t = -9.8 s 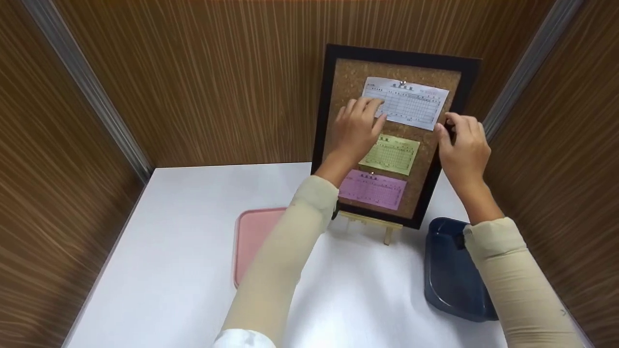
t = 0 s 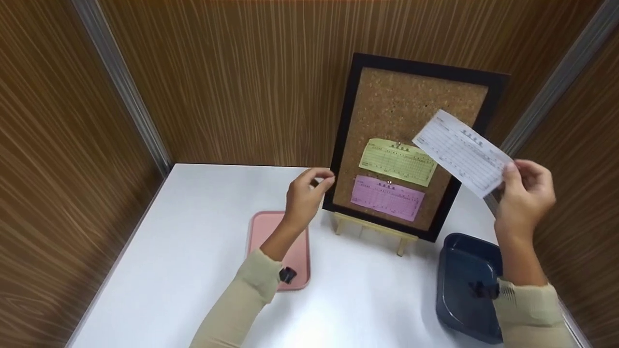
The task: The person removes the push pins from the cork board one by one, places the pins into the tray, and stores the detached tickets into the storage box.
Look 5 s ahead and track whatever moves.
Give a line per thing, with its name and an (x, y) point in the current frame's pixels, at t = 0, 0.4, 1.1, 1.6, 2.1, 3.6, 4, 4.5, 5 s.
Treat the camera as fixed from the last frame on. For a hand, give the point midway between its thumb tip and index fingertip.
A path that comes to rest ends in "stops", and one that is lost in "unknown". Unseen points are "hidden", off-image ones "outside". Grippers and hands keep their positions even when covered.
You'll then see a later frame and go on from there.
white paper ticket: hidden (481, 195) (495, 245) (496, 266) (483, 275) (456, 289) stops
small metal push pin: hidden (308, 203) (281, 234) (279, 242) stops

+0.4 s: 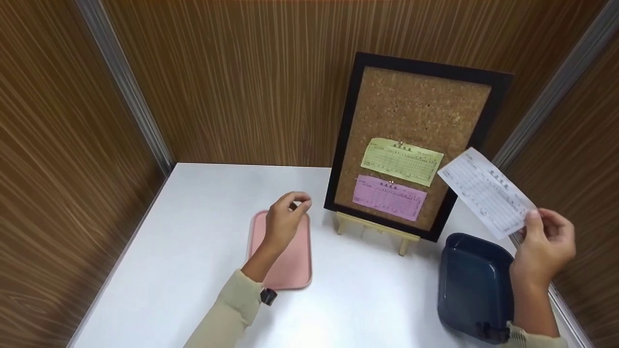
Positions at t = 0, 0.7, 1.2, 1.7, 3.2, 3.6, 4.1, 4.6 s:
white paper ticket: (486, 193) (499, 245) (499, 266) (486, 275) (460, 289) stops
small metal push pin: (309, 202) (282, 233) (281, 242) stops
left hand: (316, 199) (288, 230) (285, 238) (286, 242) (304, 220) (326, 199) (357, 178) (385, 162)
right hand: (537, 207) (549, 264) (543, 284) (532, 283) (519, 258) (501, 229) (472, 197) (457, 174)

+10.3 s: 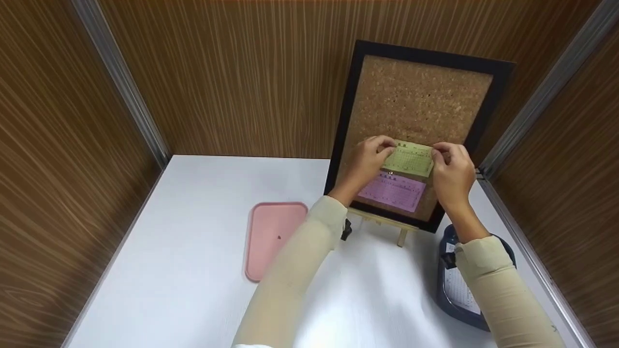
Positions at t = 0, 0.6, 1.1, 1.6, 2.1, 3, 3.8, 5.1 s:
yellow-green paper ticket: (404, 158) (406, 162) (427, 168) (461, 194) (486, 223) (496, 266) (484, 280) (477, 279)
small metal push pin: (395, 147) (369, 154) (328, 175) (304, 202) (296, 220) (295, 233) (289, 239) hidden
left hand: (400, 145) (376, 152) (334, 171) (312, 198) (303, 216) (301, 231) (294, 236) (343, 196)
right hand: (440, 146) (451, 155) (476, 177) (505, 213) (525, 248) (526, 289) (515, 291) (462, 232)

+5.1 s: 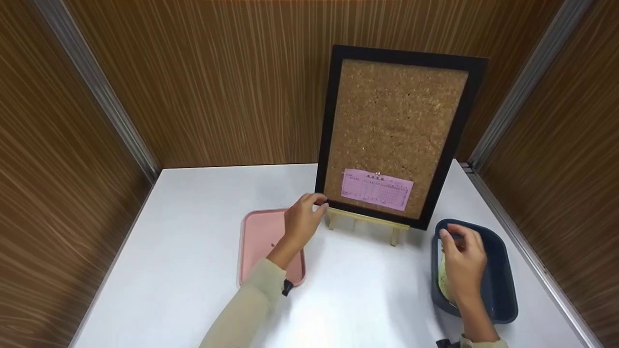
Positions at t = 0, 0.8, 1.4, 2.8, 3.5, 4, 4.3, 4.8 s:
left hand: (332, 200) (375, 178) (382, 171) stops
right hand: (450, 227) (420, 197) (414, 184) stops

